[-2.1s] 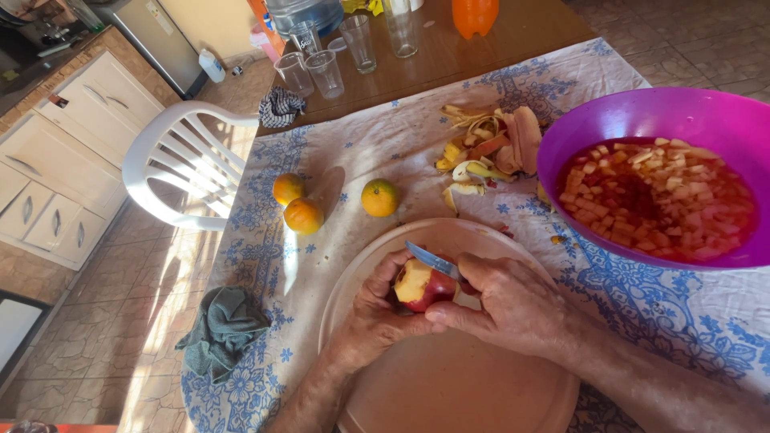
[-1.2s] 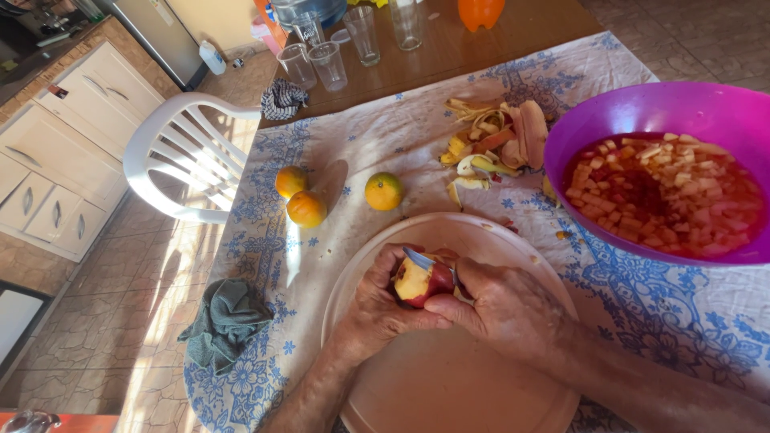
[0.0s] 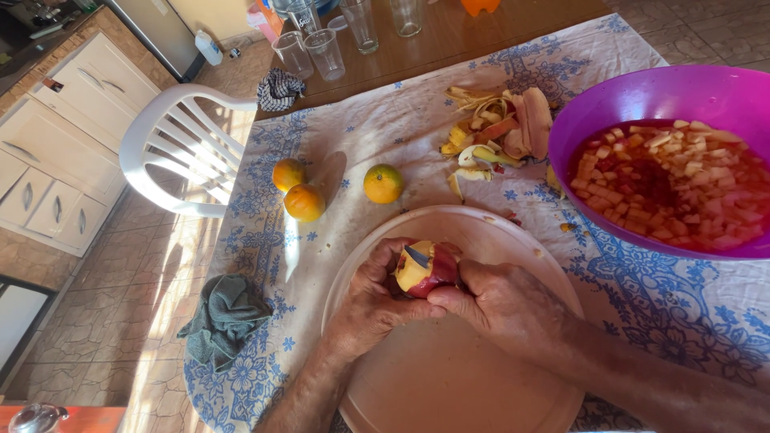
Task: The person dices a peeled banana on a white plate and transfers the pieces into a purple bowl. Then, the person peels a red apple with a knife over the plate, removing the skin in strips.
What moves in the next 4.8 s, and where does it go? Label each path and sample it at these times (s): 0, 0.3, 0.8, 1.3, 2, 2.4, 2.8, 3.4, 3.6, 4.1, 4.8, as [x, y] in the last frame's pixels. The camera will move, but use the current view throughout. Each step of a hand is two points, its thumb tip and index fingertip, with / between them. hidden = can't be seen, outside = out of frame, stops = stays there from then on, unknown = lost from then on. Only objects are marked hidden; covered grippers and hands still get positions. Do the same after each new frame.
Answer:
red apple: [425, 271] [424, 270] [417, 263] [418, 272] [424, 277] [429, 281] [430, 281] [427, 276] [426, 274] [425, 269] [397, 252]
small paring knife: [423, 260] [421, 264] [443, 234] [463, 251] [433, 262] [434, 256] [432, 259] [415, 276] [414, 271] [411, 281] [475, 214]
left hand: [439, 313]/[422, 251] [440, 308]/[418, 254] [442, 305]/[412, 237] [438, 314]/[407, 245] [440, 319]/[418, 257] [445, 320]/[425, 263] [446, 318]/[427, 263] [441, 316]/[418, 255] [441, 311]/[419, 255] [441, 306]/[414, 259] [419, 289]/[381, 231]
right hand: [436, 294]/[459, 294] [436, 290]/[461, 296] [447, 256]/[466, 268] [465, 252]/[492, 250] [436, 322]/[452, 259] [437, 315]/[458, 261] [437, 316]/[464, 264] [433, 304]/[453, 292] [435, 301]/[454, 282] [436, 300]/[470, 294] [475, 261]/[487, 258]

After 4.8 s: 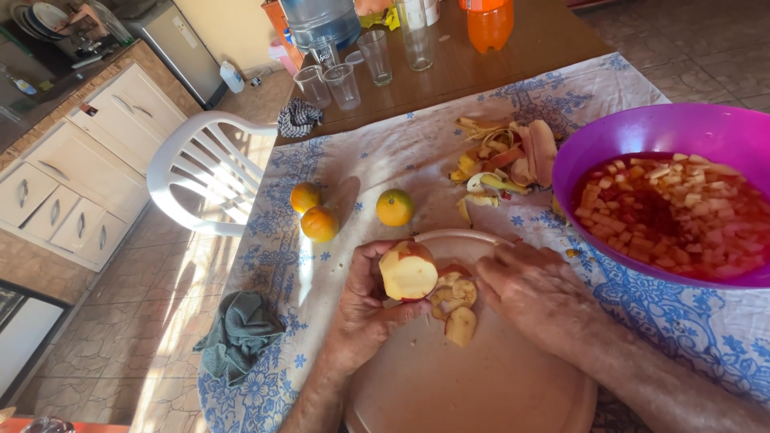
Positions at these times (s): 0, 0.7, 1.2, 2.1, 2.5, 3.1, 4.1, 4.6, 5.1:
red apple: [409, 272] [429, 295] [431, 294] [431, 291] [432, 300] stops
small paring knife: [484, 238] [444, 272] [446, 276] [432, 288] [431, 290] [442, 289] [440, 282] [443, 291] [441, 292]
left hand: [429, 308]/[395, 252] [454, 332]/[431, 267] [456, 328]/[428, 269] [455, 327]/[429, 273] [456, 344]/[433, 267] [454, 339]/[443, 273] [455, 332]/[444, 280] stops
right hand: [483, 284]/[495, 281] [440, 322]/[457, 290] [440, 319]/[450, 270] [440, 317]/[457, 266] [448, 306]/[464, 314] [446, 326]/[474, 299] [442, 321]/[468, 285] [444, 320]/[482, 305] [443, 317]/[479, 300]

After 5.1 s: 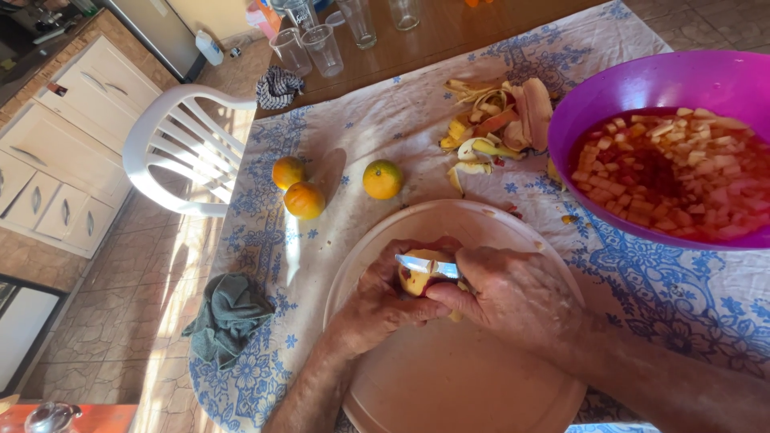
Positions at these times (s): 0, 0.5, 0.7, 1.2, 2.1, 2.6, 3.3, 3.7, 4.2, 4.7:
red apple: [422, 274] [432, 276] [429, 272] [430, 266] [425, 262] [436, 259] [428, 276] [428, 271] stops
small paring knife: [431, 266] [429, 250] [436, 249] [436, 252] [427, 255] [436, 230] [432, 255] [433, 245] [429, 256] [429, 255]
right hand: [433, 291]/[471, 272] [447, 263]/[442, 278] [440, 286]/[470, 292] [438, 284]/[462, 261] [430, 283]/[460, 261] [454, 249]/[443, 269] [436, 297]/[444, 246] [435, 291]/[454, 242] [435, 289]/[462, 261] [442, 274]/[463, 276]

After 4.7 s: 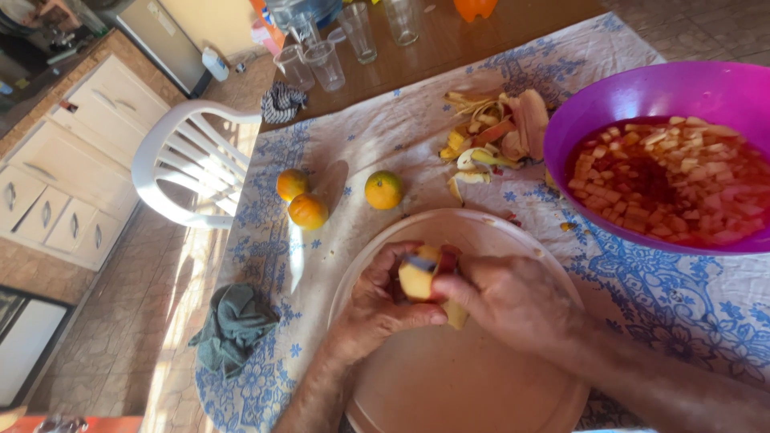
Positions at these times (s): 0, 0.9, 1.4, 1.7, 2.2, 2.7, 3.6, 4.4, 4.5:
left hand: [439, 319]/[424, 251] [439, 318]/[425, 255] [440, 312]/[425, 257] [439, 306]/[423, 254] [440, 308]/[422, 251] [435, 306]/[426, 250] [437, 296]/[420, 262] [441, 297]/[419, 267] [441, 298]/[419, 268]
right hand: [441, 283]/[461, 285] [436, 303]/[455, 271] [433, 296]/[459, 262] [434, 295]/[459, 260] [439, 280]/[443, 273] [432, 309]/[461, 277] [438, 291]/[444, 264] [439, 291]/[457, 267] [439, 290]/[456, 266]

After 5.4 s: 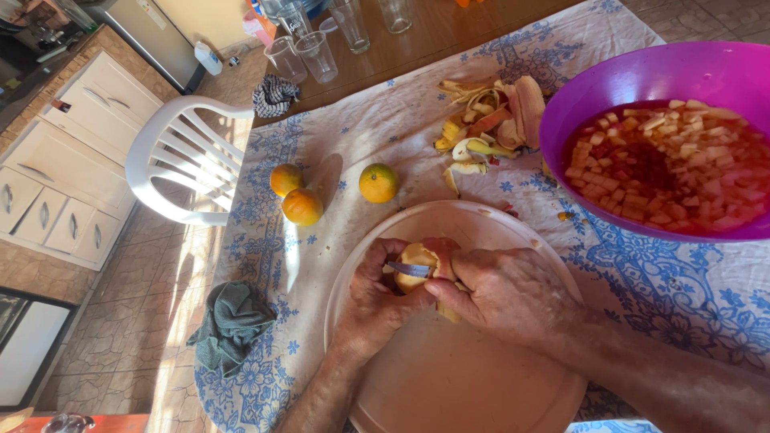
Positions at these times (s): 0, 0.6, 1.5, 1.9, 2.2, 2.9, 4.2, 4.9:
red apple: [417, 268] [405, 261] [418, 271] [427, 282] [435, 294] [423, 283] [422, 270] [423, 305]
small paring knife: [414, 269] [425, 256] [443, 235] [437, 254] [434, 260] [431, 261] [414, 279] [422, 270]
long curled apple peel strip: [440, 255] [469, 223] [445, 222] stops
left hand: [437, 289]/[413, 260] [422, 288]/[400, 241] [430, 303]/[414, 249] [435, 317]/[429, 261] [436, 329]/[439, 268] [434, 315]/[428, 278] [432, 294]/[429, 257] [403, 290]/[447, 292]
right hand: [434, 287]/[461, 275] [484, 255]/[481, 222] [439, 301]/[481, 275] [437, 318]/[482, 288] [438, 337]/[477, 293] [425, 314]/[442, 285] [429, 297]/[475, 283] [438, 347]/[443, 281]

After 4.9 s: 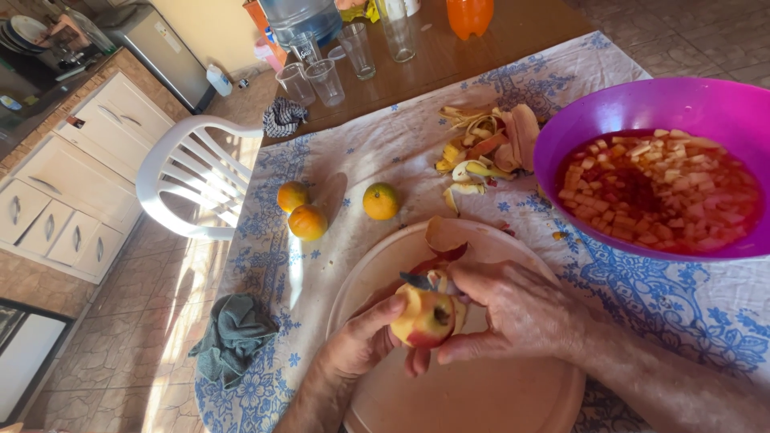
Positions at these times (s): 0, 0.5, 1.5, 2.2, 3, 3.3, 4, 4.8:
red apple: [423, 316] [424, 326] [419, 310] [420, 300] [427, 281] [428, 291] [431, 297] [429, 299]
small paring knife: [422, 283] [419, 294] [417, 279] [418, 295] [434, 264] [428, 259] [428, 269] [425, 284]
left hand: [404, 301]/[446, 304] [409, 303]/[455, 308] [410, 286]/[446, 276] [410, 280]/[444, 272] [436, 326]/[421, 249] [435, 322]/[425, 265] [442, 332]/[439, 280] [436, 329]/[438, 273]
right hand: [437, 357]/[442, 293] [436, 369]/[431, 293] [425, 341]/[427, 276] [421, 339]/[438, 288] [437, 301]/[447, 293] [429, 319]/[458, 282] [430, 323]/[463, 285] [434, 326]/[439, 284]

